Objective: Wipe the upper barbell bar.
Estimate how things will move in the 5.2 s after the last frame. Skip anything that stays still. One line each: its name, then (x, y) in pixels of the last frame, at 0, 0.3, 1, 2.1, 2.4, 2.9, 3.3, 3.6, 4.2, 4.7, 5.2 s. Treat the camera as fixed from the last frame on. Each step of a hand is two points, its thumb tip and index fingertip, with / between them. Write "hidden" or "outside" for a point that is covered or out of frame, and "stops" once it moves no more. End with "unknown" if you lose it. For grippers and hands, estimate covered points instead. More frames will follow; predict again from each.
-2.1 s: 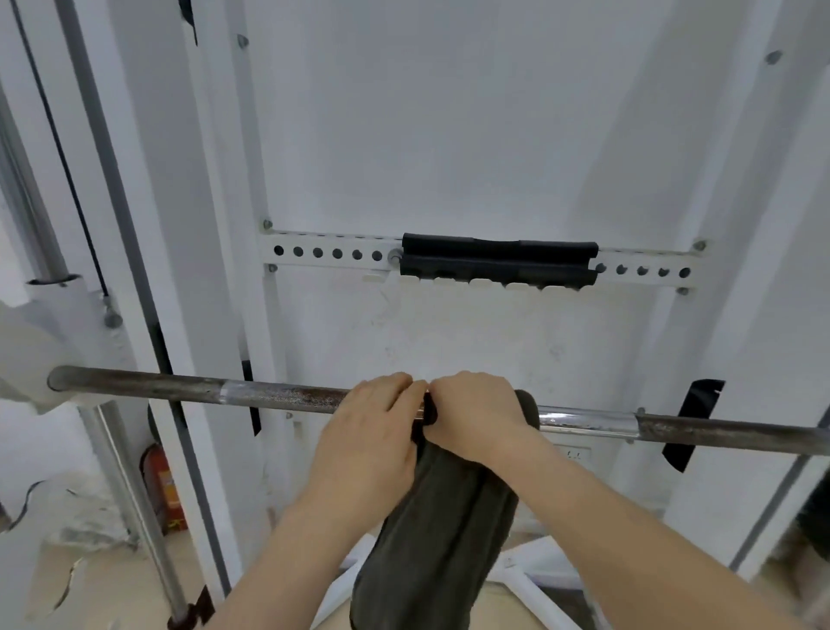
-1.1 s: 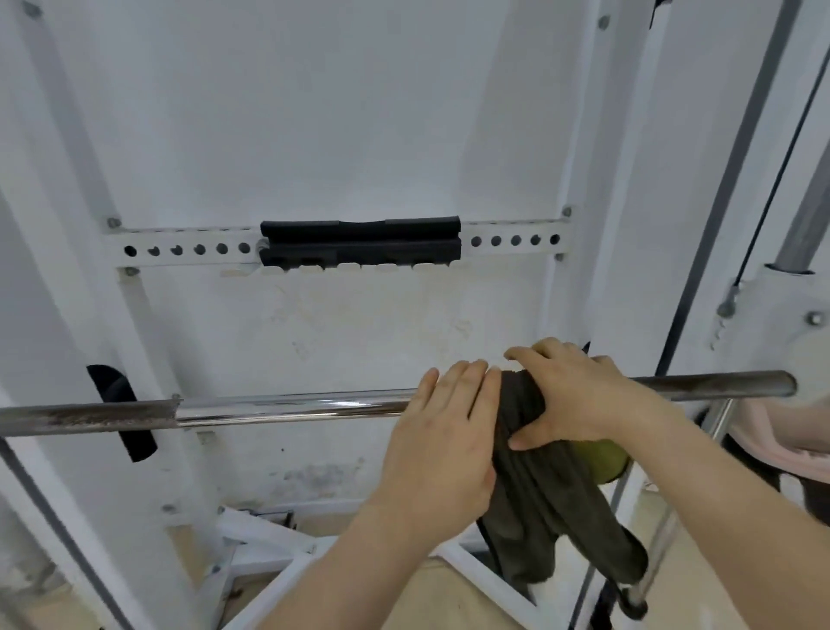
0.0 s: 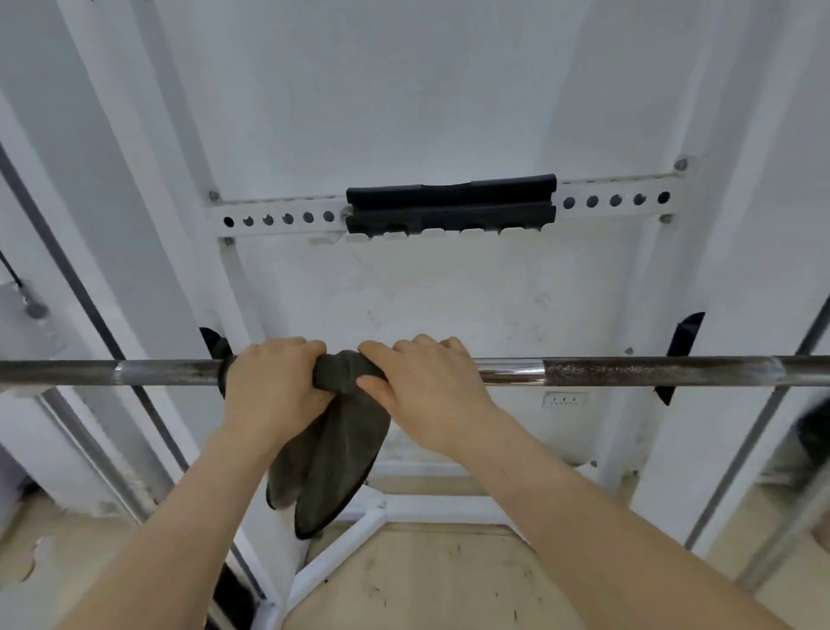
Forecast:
gray and green cleaning cloth: (335, 435) (514, 456) (522, 465) (591, 456) (624, 478) (812, 460) outside outside outside (605, 453) (598, 466)
left hand: (333, 379)/(309, 386) (521, 362)/(511, 369) (463, 403)/(469, 333) (499, 392)/(487, 357) (500, 405)/(500, 363) (688, 412)/(697, 362) (824, 392)/outside outside outside (645, 372)/(612, 367) (622, 403)/(598, 397)
right hand: (359, 368)/(363, 346) (563, 347)/(548, 340) (494, 366)/(528, 370) (532, 340)/(561, 375) (616, 328)/(604, 371) outside outside outside outside (812, 419)/(807, 352) (770, 365)/(791, 368)

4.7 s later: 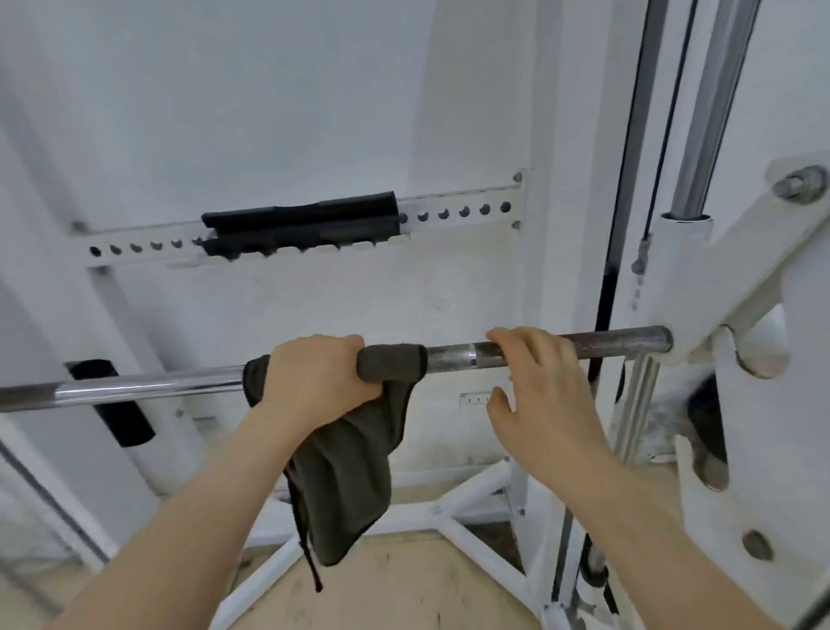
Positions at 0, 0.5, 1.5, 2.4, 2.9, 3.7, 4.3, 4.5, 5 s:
gray and green cleaning cloth: (344, 442) (340, 454) (379, 411) (511, 378) (337, 441) outside outside outside outside
left hand: (384, 366)/(359, 364) (367, 395)/(352, 392) (450, 381)/(430, 377) (628, 373)/(626, 313) (351, 374)/(336, 367) outside outside outside outside
right hand: (498, 393)/(490, 337) (486, 350)/(498, 351) (493, 347)/(503, 353) (599, 404)/(654, 342) (398, 398)/(386, 348) outside outside outside outside

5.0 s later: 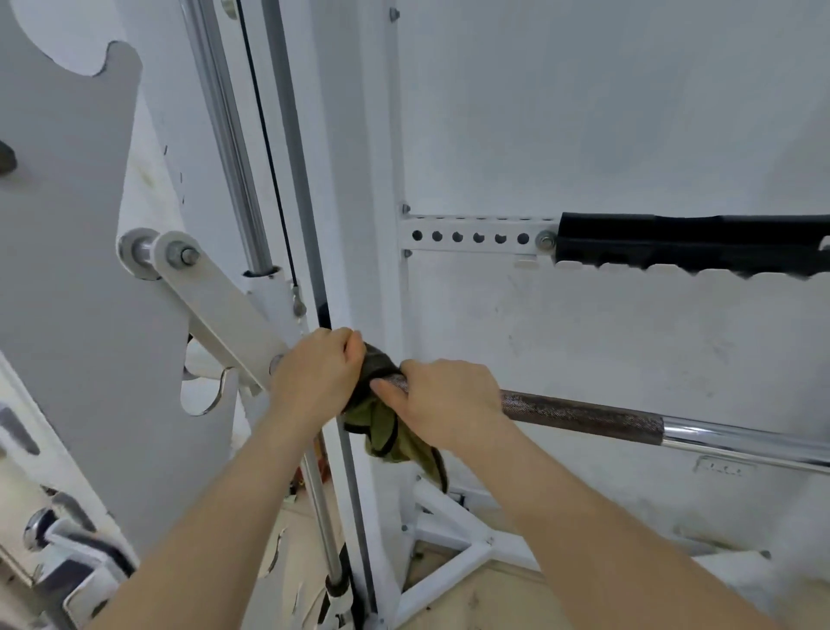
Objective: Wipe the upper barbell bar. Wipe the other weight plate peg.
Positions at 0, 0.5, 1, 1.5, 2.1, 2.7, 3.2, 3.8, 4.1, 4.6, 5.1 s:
gray and green cleaning cloth: (376, 403) (527, 405) outside outside hidden hidden hidden hidden hidden outside hidden
left hand: (354, 330)/(350, 363) (513, 350)/(504, 376) outside outside unknown
right hand: (377, 379)/(415, 392) (549, 406)/(529, 351) outside outside unknown

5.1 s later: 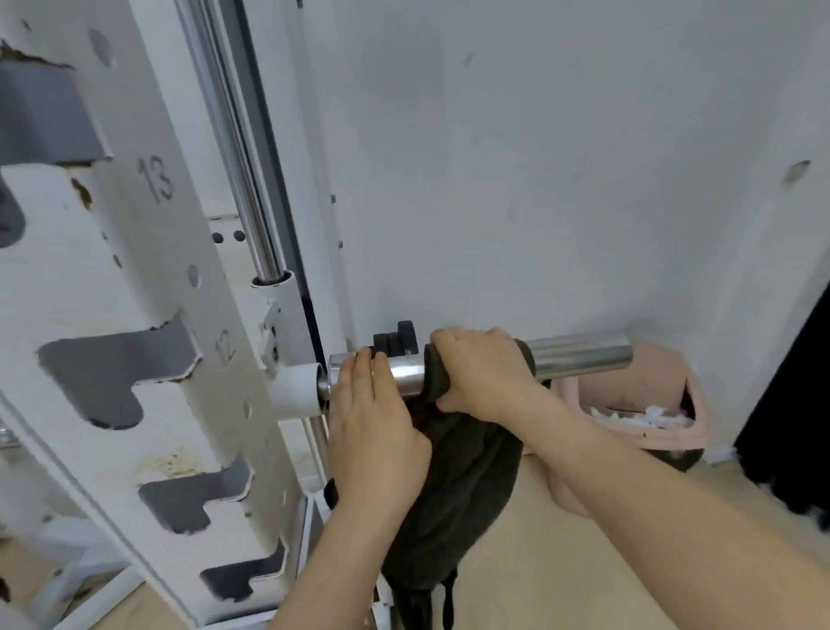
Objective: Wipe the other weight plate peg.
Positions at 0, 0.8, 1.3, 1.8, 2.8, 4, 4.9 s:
gray and green cleaning cloth: (460, 468) (520, 409) (483, 404) (442, 399) (410, 432) (593, 387) (496, 403)
left hand: (392, 410)/(372, 340) (410, 411)/(388, 344) (453, 405)/(449, 332) (387, 430)/(364, 351) (374, 445)/(335, 364) (414, 363)/(404, 375) (422, 361)/(416, 341)
right hand: (441, 394)/(440, 358) (521, 325)/(533, 335) unknown

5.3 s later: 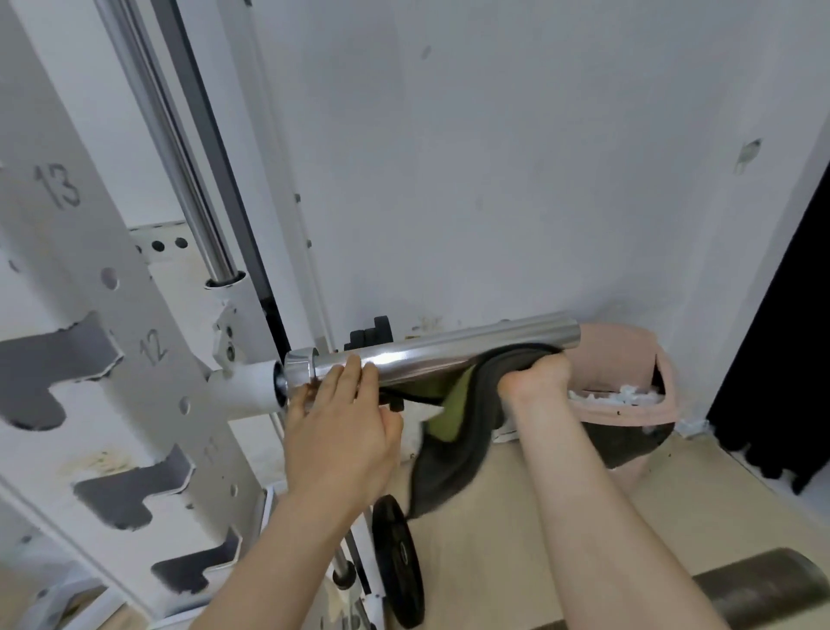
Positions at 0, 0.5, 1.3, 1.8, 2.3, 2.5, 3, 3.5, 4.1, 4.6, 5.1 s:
gray and green cleaning cloth: (467, 409) (399, 420) (465, 404) (471, 403) (535, 391) (550, 417) (383, 393) (303, 519) hidden hidden hidden
left hand: (381, 396)/(375, 357) (375, 430)/(370, 349) (333, 418)/(317, 343) (341, 427)/(324, 355) (376, 366)/(369, 338) (374, 378)/(368, 332) (359, 426)/(365, 365) (345, 627)/(354, 587) unknown
right hand: (541, 347)/(522, 325) (440, 342)/(418, 358) (399, 330)/(411, 329) (426, 346)/(440, 338) (584, 307)/(569, 319) (589, 322)/(569, 327) (404, 377)/(373, 368) (288, 438)/(269, 420) unknown

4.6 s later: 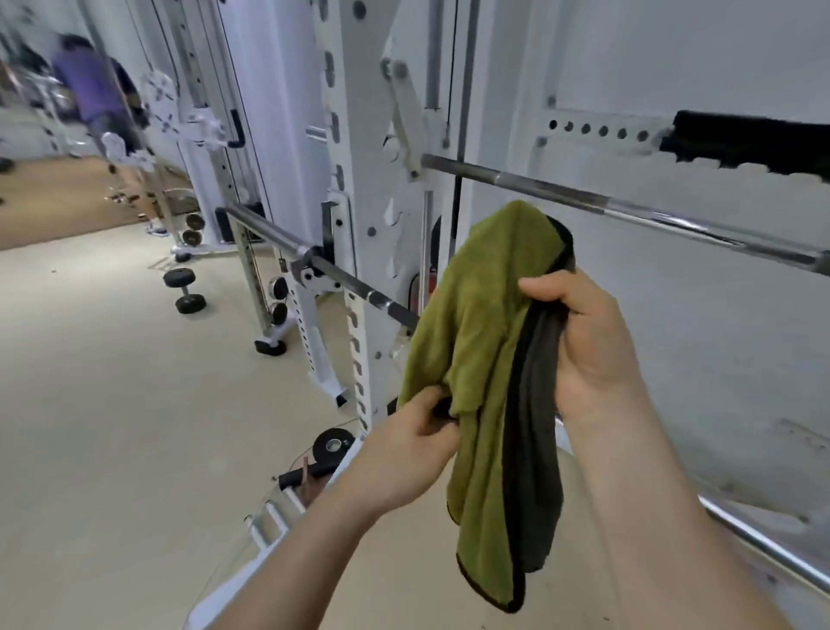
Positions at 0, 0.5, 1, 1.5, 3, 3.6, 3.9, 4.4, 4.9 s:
gray and green cleaning cloth: (499, 383) (277, 286) (198, 202) (230, 125) (308, 145) (296, 155) (337, 166) (317, 162) (338, 158)
left hand: (471, 423)/(478, 405) (245, 300)/(251, 304) (179, 144)/(214, 154) (233, 106)/(245, 76) (301, 127)/(309, 107) (299, 118)/(308, 109) (316, 119)/(318, 134) stops
right hand: (515, 285)/(488, 250) (333, 248)/(300, 219) (232, 179)/(218, 115) (243, 98)/(247, 77) (319, 150)/(328, 126) (303, 132)/(314, 125) (338, 153)/(359, 136) (317, 145)/(337, 132) (331, 134)/(359, 140)

